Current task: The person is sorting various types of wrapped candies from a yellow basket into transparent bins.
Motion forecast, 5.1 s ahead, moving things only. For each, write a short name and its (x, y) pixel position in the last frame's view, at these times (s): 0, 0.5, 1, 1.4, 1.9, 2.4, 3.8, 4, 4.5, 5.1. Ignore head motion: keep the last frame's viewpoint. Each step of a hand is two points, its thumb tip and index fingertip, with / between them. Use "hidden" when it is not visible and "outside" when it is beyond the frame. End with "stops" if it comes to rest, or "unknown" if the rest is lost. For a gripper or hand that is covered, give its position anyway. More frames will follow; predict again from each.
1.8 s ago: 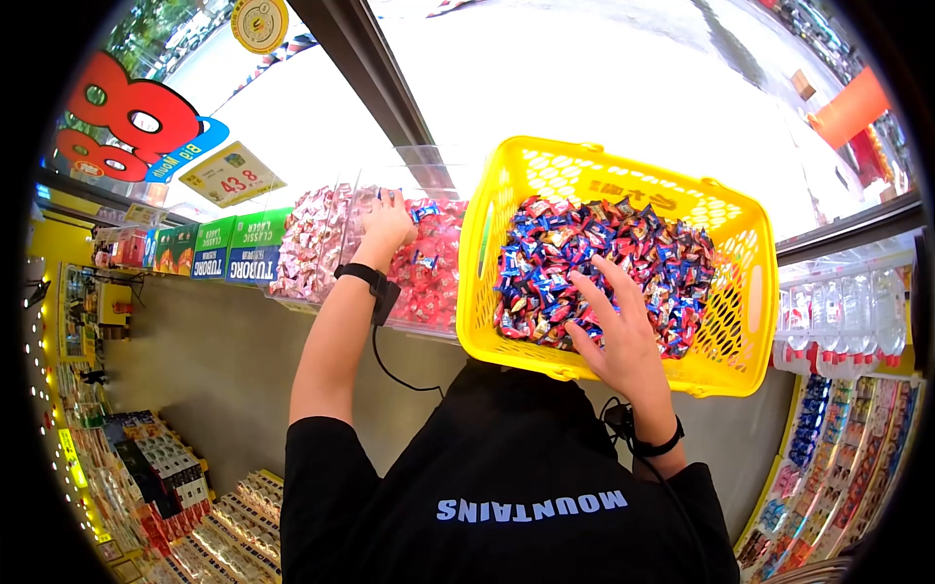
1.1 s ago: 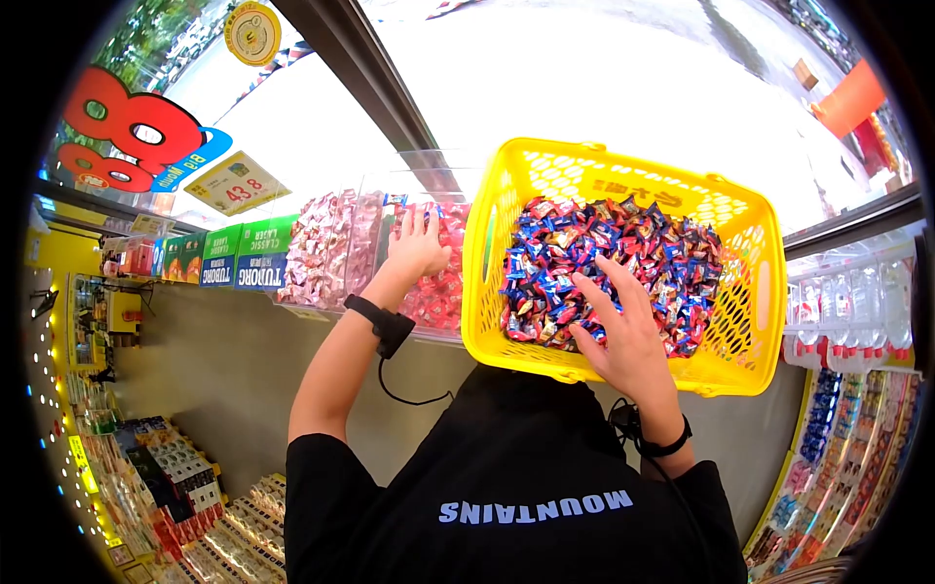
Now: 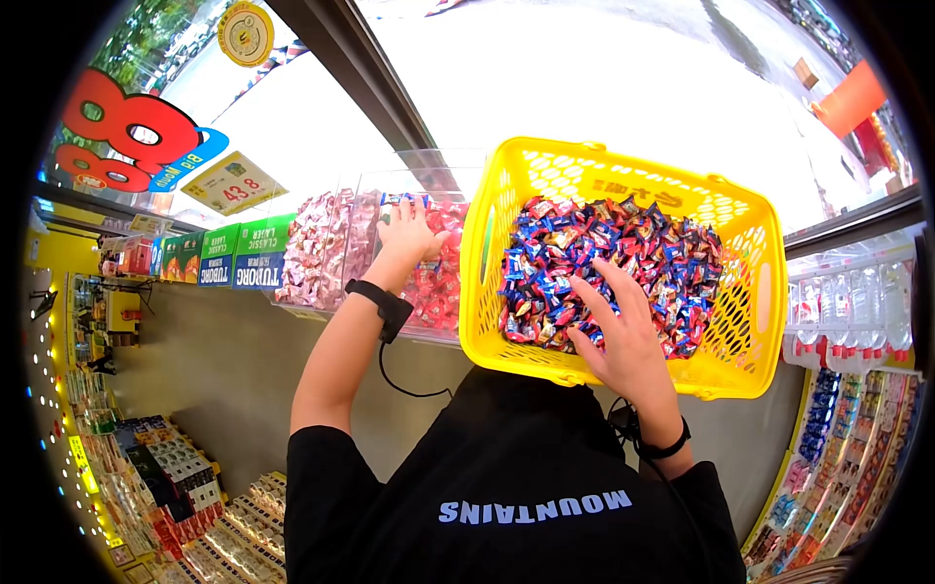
blue wrapped candy: hidden hidden hidden hidden hidden hidden hidden hidden (615, 256) (543, 296)
left hand: (449, 235)/(414, 198) (445, 255)/(425, 213) (429, 242)/(433, 223) (431, 264)/(436, 220) (440, 266)/(442, 216) (451, 250)/(437, 195) (519, 291)/(518, 239) (533, 302)/(535, 256) (533, 307)/(539, 262) (539, 312)/(534, 285)

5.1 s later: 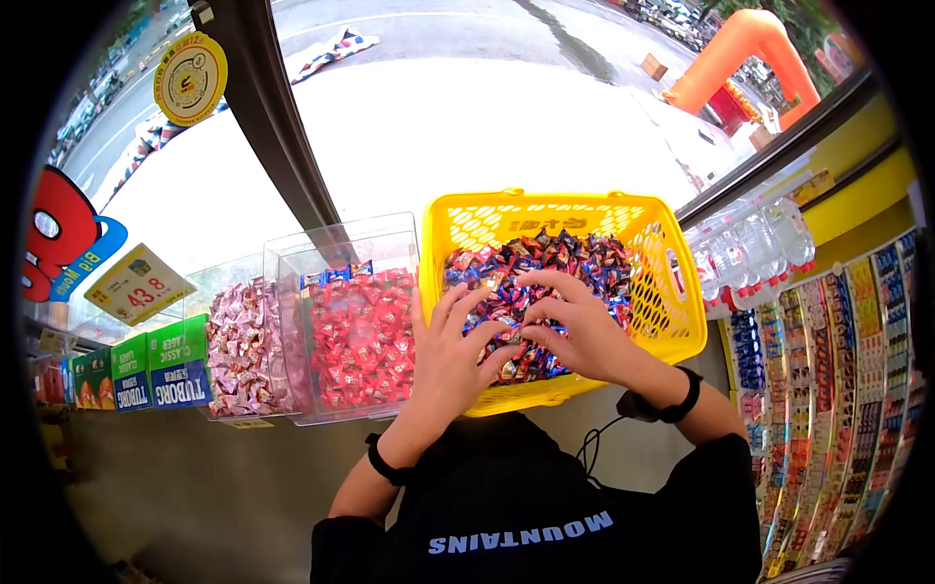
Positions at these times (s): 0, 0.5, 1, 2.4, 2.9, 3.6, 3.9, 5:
blue wrapped candy: (514, 334) (483, 342) (471, 367) (369, 270) (361, 270) (362, 270) (364, 268) hidden
left hand: (512, 350)/(501, 327) (479, 360)/(467, 349) (470, 376)/(457, 367) (394, 302)/(385, 263) (408, 327)/(392, 274) (406, 316)/(397, 272) (404, 310)/(393, 268) (522, 350)/(523, 313)
right hand: (526, 335)/(531, 324) (498, 360)/(500, 332) (488, 373)/(484, 354) (491, 362)/(486, 337) (494, 359)/(490, 335) (500, 355)/(496, 336) (499, 355)/(496, 336) (632, 326)/(636, 311)

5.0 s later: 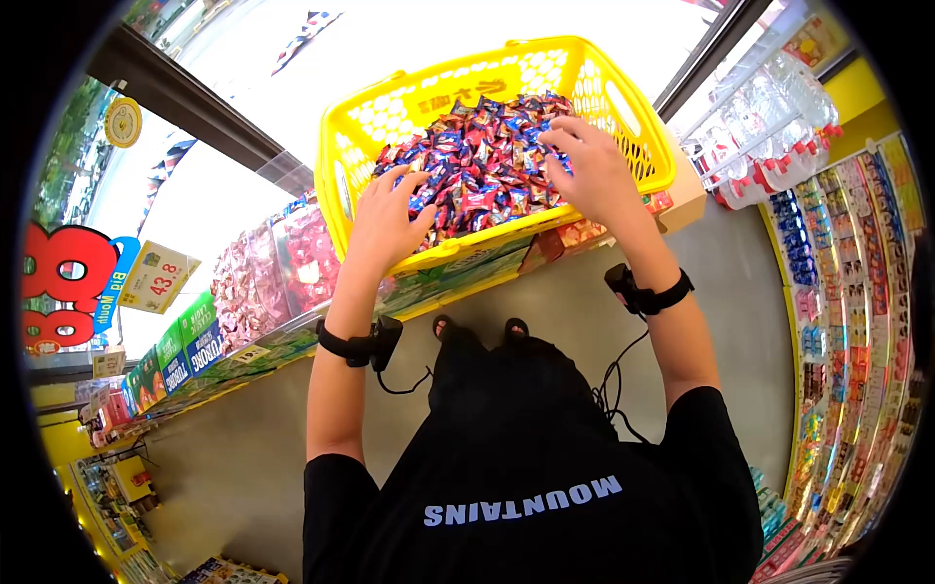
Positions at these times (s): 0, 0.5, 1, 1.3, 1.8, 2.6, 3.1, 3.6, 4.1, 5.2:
blue wrapped candy: hidden hidden hidden hidden hidden (445, 189) (388, 203) (333, 220) (290, 263) (336, 183)
left hand: (429, 213)/(423, 176) (421, 199)/(415, 170) (430, 185)/(414, 183) (427, 176)/(413, 173) (442, 166)/(433, 166) (437, 197)/(431, 192) (376, 200)/(369, 188) (328, 230)/(319, 216) (296, 276)/(288, 248) (344, 208)/(341, 200)
right hand: (547, 159)/(543, 140) (542, 166)/(541, 157) (541, 162)/(544, 154) (535, 171)/(539, 160) (536, 170)/(540, 159) (444, 207)/(454, 188) (436, 191)/(444, 184) (340, 222)/(330, 207) (308, 257)/(290, 254) (341, 237)/(330, 216)

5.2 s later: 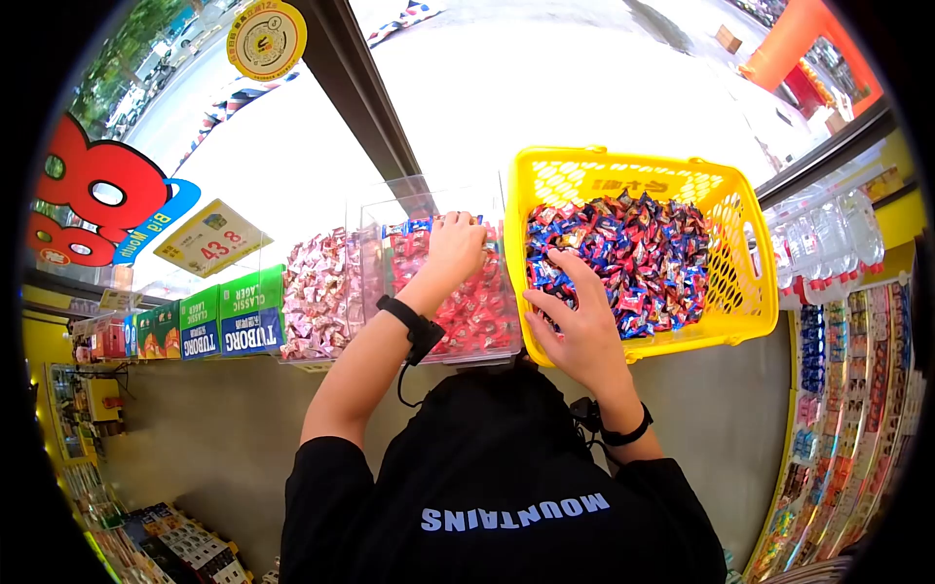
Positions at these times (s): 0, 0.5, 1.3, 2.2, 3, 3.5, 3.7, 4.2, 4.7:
blue wrapped candy: (476, 220) (488, 247) (486, 271) (495, 257) (485, 219) stops
left hand: (479, 251)/(476, 240) (483, 265)/(476, 260) (480, 298)/(489, 263) (466, 298)/(487, 266) (474, 264)/(490, 221) (469, 271)/(476, 224) (470, 269)/(475, 222) (467, 298)/(465, 244) (461, 312)/(448, 269)

